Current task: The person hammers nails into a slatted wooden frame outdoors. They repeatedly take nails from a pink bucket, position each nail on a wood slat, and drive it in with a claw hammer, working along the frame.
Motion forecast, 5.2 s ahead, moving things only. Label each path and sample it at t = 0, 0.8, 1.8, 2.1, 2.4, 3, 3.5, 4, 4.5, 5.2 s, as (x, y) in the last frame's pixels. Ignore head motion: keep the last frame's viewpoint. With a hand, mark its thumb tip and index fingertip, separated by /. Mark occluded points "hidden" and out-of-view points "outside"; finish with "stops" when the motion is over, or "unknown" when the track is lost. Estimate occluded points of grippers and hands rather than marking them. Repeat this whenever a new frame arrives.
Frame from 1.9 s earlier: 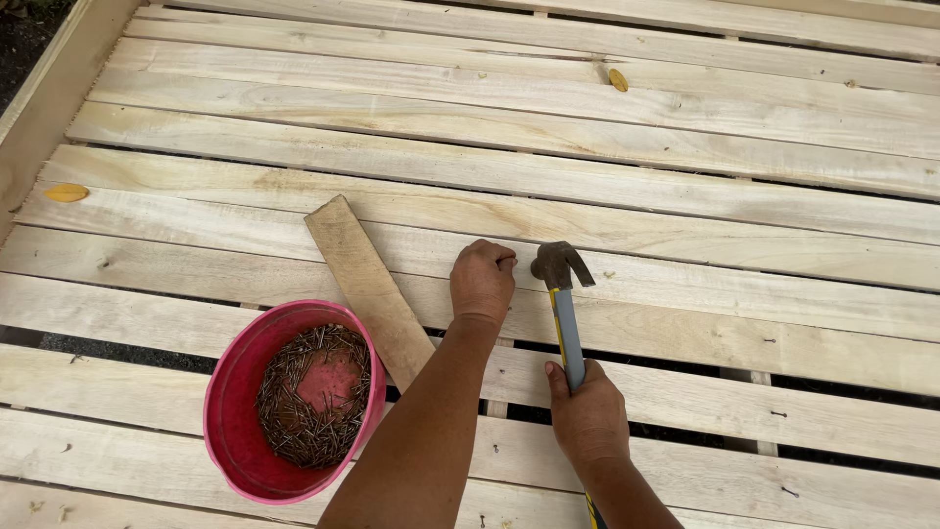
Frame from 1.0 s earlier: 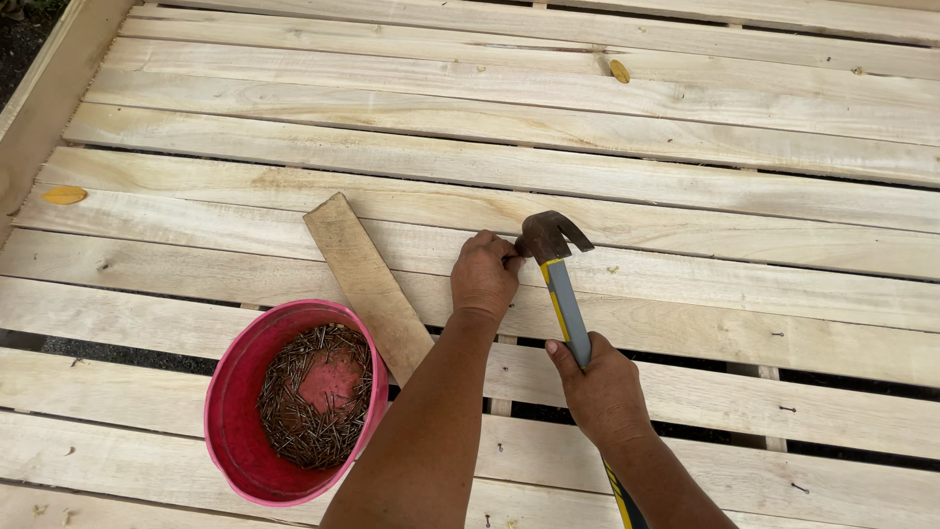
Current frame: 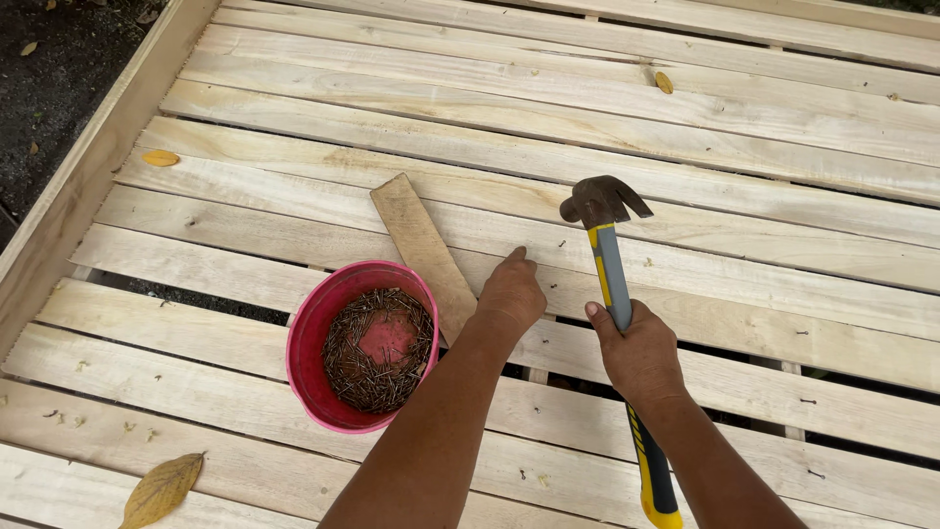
claw hammer with grey and yellow handle: (611, 276) (630, 309) (631, 321) (622, 355) (575, 400) (490, 439) (375, 452) (252, 444) (200, 458) (57, 493)
pink bucket of nails: (363, 347) (367, 340) (372, 335) (378, 332) (371, 360) (343, 399) (237, 364) (205, 366) stops
large yellow-brown leaf: (162, 489) (162, 489) (162, 489) (162, 489) (162, 489) (162, 489) (162, 489) (196, 459) outside outside
left hand: (527, 286)/(531, 269) (422, 339)/(428, 303) (405, 362)/(413, 334) (404, 357)/(404, 352) (391, 379)/(391, 371) (409, 444)/(390, 422) (296, 397)/(284, 378) (273, 466)/(271, 427) (122, 497)/(127, 460) outside
right hand: (586, 307)/(606, 343) (600, 330)/(615, 363) (600, 342)/(611, 375) (590, 378)/(597, 410) (539, 424)/(549, 460) (457, 478)/(478, 507) (338, 492)/(370, 517) (212, 487)/(260, 498) (166, 503)/(214, 517) outside

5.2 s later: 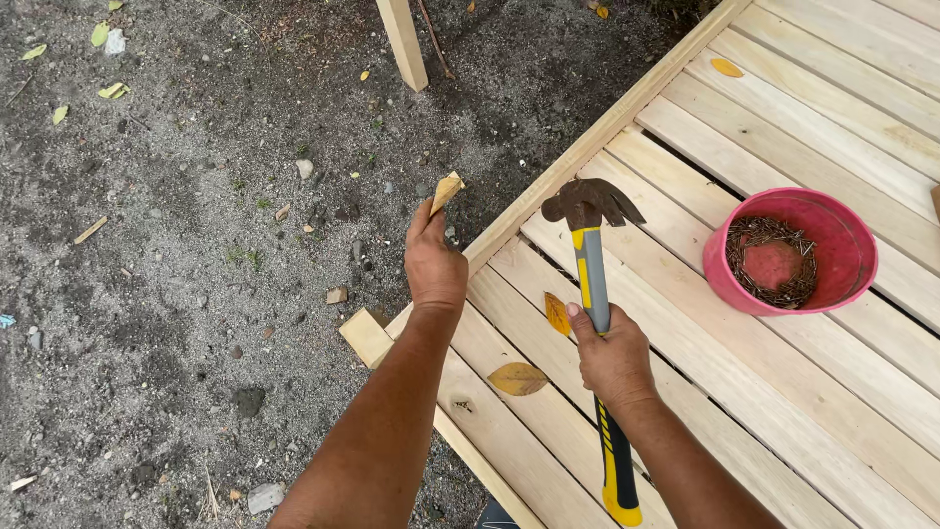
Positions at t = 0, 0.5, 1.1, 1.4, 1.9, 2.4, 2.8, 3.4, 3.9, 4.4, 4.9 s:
claw hammer with grey and yellow handle: (592, 279) (582, 246) (607, 263) (587, 254) (599, 246) (790, 295) (800, 330) (715, 371) (711, 392) (657, 441) (624, 474)
pink bucket of nails: (790, 251) (790, 251) (790, 251) (790, 251) (790, 251) (784, 253) (699, 239) (696, 228) (628, 270) (578, 325) (571, 371)
large yellow-brown leaf: (445, 191) (327, 477) stops
small yellow-orange leaf: (557, 313) (557, 313) (574, 333) (558, 300) (344, 311) stops
tan oval leaf: (517, 379) (535, 378) (555, 330) (563, 310) (383, 269) stops
left hand: (442, 247)/(444, 203) (529, 388)/(525, 356) (554, 341)/(563, 334) (536, 310)/(545, 307) (504, 242)/(478, 193) (730, 316)/(722, 314) (674, 294)/(667, 255) (659, 306)/(658, 285) (597, 339)/(596, 337) (604, 374)/(575, 362) (557, 372)/(584, 364)
right hand: (566, 304)/(579, 330) (562, 272)/(581, 299) (585, 287)/(602, 315) (567, 279)/(585, 306) (576, 271)/(590, 300) (753, 314)/(751, 345) (765, 341)/(756, 377) (684, 372)/(672, 405) (676, 393)/(663, 434) (624, 452)/(622, 479) (593, 488)/(598, 514)

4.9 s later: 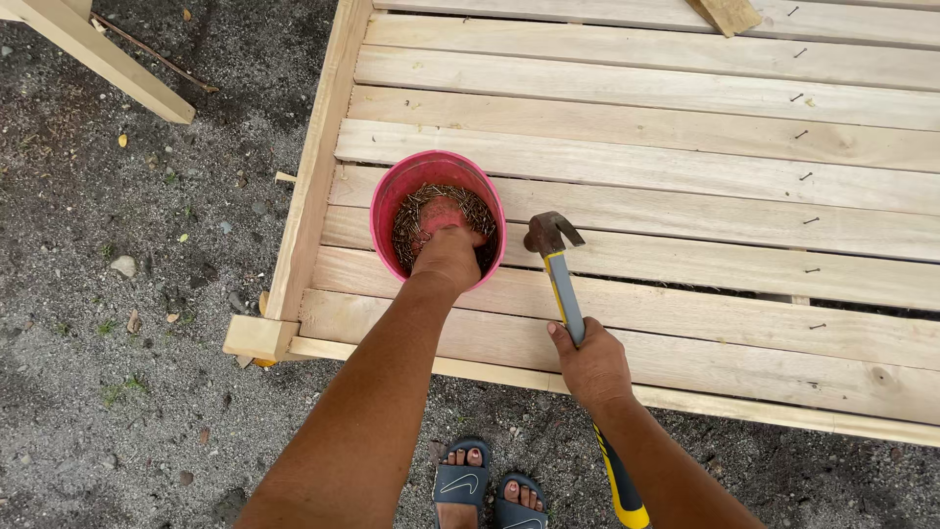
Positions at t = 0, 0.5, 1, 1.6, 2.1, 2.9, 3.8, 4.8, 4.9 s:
claw hammer with grey and yellow handle: (564, 297) (563, 299) (564, 298) (564, 296) (560, 290) (594, 348) (603, 343) (604, 367) (603, 367)
small metal nail: hidden hidden hidden hidden hidden (522, 321) (506, 289) (551, 343) (551, 342)
left hand: (466, 262)/(484, 242) (476, 240)/(476, 238) (459, 242)/(475, 217) (471, 231)/(477, 226) (454, 233)/(462, 215) (527, 317)/(533, 314) (500, 291)/(504, 282) (549, 342)/(550, 342) (548, 341)/(549, 341)
right hand: (548, 323)/(569, 342) (548, 324)/(568, 346) (551, 324)/(570, 346) (550, 323)/(569, 344) (546, 319)/(565, 339) (583, 380)/(602, 390) (590, 369)/(607, 385) (594, 395)/(617, 406) (593, 395)/(617, 408)

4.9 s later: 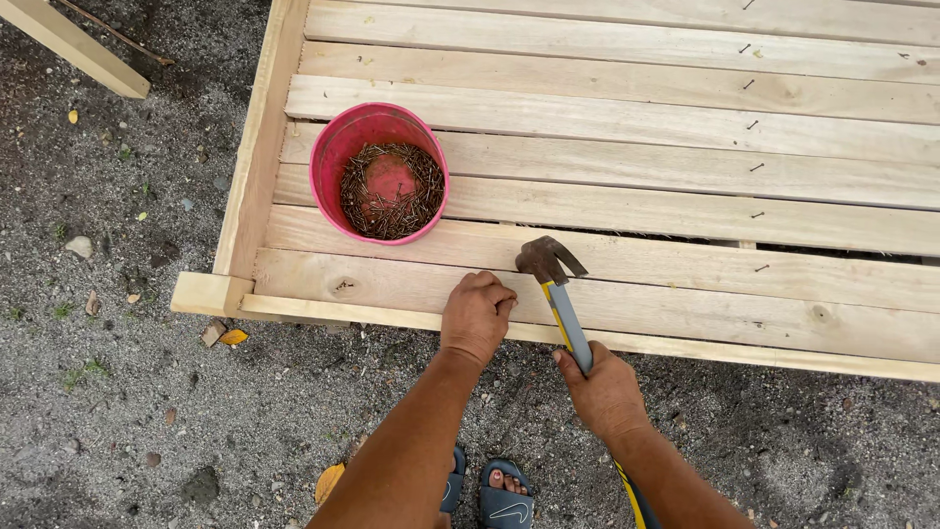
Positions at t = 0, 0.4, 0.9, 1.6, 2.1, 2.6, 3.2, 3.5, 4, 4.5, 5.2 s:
claw hammer with grey and yellow handle: (566, 325) (576, 328) (578, 318) (568, 305) (570, 297) (574, 311) (559, 299) (564, 307) (569, 291) (570, 280) (570, 278)
pink bucket of nails: (379, 173) (379, 173) (379, 173) (379, 173) (379, 173) (379, 173) (379, 173) (388, 186) (396, 189) stops
small metal nail: (514, 301) (514, 302) (510, 249) stops
left hand: (511, 301)/(513, 302) (512, 302)/(514, 304) (511, 252)/(511, 251) (507, 256)/(507, 253) (492, 264)/(494, 235) (490, 257)/(496, 248) (425, 210)/(429, 190) (419, 227)/(411, 207) (426, 234)/(415, 223) (418, 205)/(419, 197) (415, 208)/(421, 197)
right hand: (555, 351)/(580, 364) (563, 356)/(584, 373) (566, 344)/(583, 358) (553, 331)/(574, 353) (558, 325)/(581, 346) (556, 330)/(577, 345) (548, 329)/(574, 349) (552, 333)/(576, 348) (553, 318)/(574, 337) (558, 310)/(578, 329) (558, 307)/(577, 327)

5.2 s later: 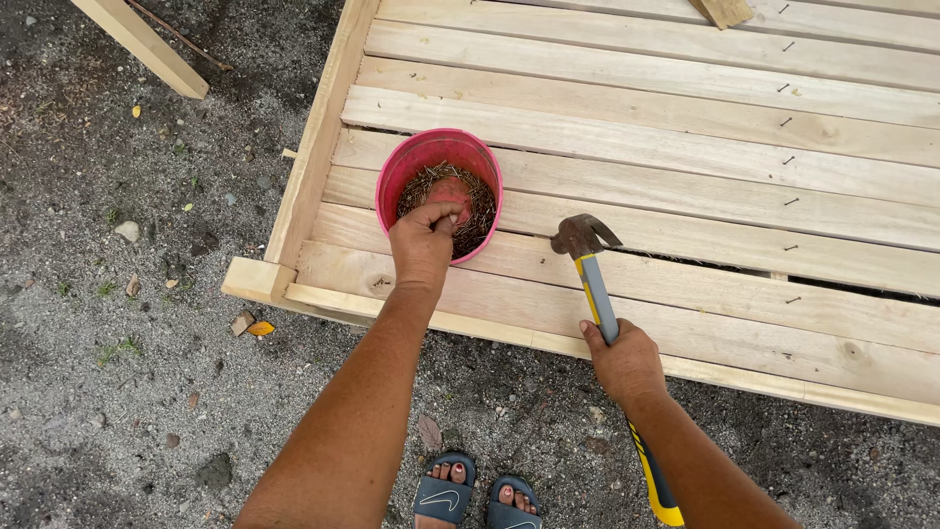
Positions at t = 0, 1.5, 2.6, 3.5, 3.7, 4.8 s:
claw hammer with grey and yellow handle: (596, 297) (595, 316) (594, 326) (597, 336) (598, 336) (596, 381)
small metal nail: (455, 217) (515, 300) hidden (533, 302) stops
left hand: (451, 216)/(458, 206) (516, 300)/(514, 296) (512, 283)/(517, 278) (529, 298)/(531, 293) (534, 297)/(534, 297) (531, 310)/(530, 307)
right hand: (582, 324)/(599, 346) (580, 344)/(599, 365) (580, 354)/(599, 370) (578, 364)/(598, 381) (578, 365)/(595, 389) (577, 402)/(594, 414)

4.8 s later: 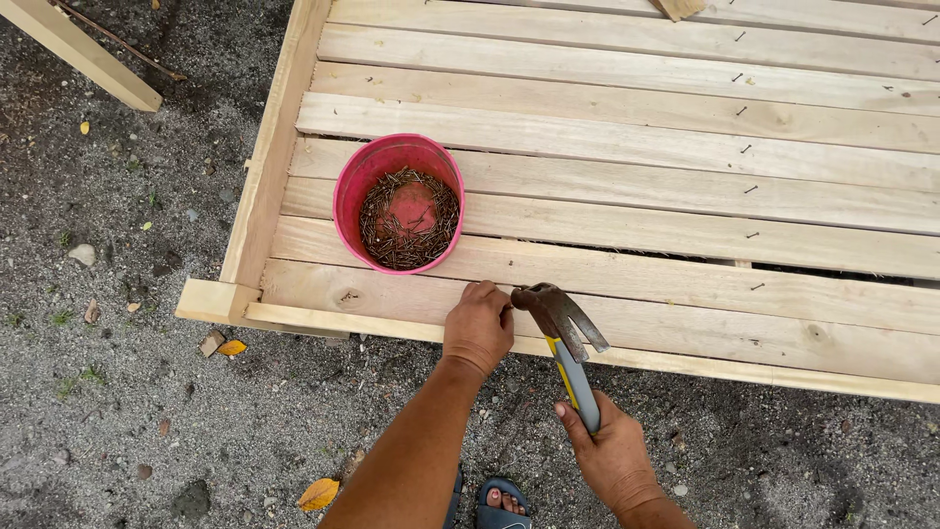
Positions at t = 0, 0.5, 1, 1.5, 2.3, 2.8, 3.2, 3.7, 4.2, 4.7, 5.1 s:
claw hammer with grey and yellow handle: (574, 379) (568, 376) (568, 375) (570, 381) (583, 369) (590, 357) (590, 359) (581, 367) (579, 369) (564, 354) (570, 350)
left hand: (507, 311)/(505, 308) (490, 308)/(496, 304) (477, 305)/(486, 302) (480, 304)/(485, 301) (478, 316)/(469, 287) (481, 317)/(474, 291) (477, 316)/(472, 289) (482, 316)/(475, 290) (482, 315)/(474, 288) (495, 301)/(497, 295) (433, 236)/(429, 230)
right hand: (556, 402)/(574, 412) (556, 406)/(577, 424) (552, 395)/(567, 406) (559, 407)/(578, 421) (566, 389)/(584, 401) (569, 383)/(585, 383) (571, 381)/(584, 388) (558, 389)/(572, 398) (558, 389)/(575, 401) (555, 383)/(574, 397) (559, 379)/(584, 388)

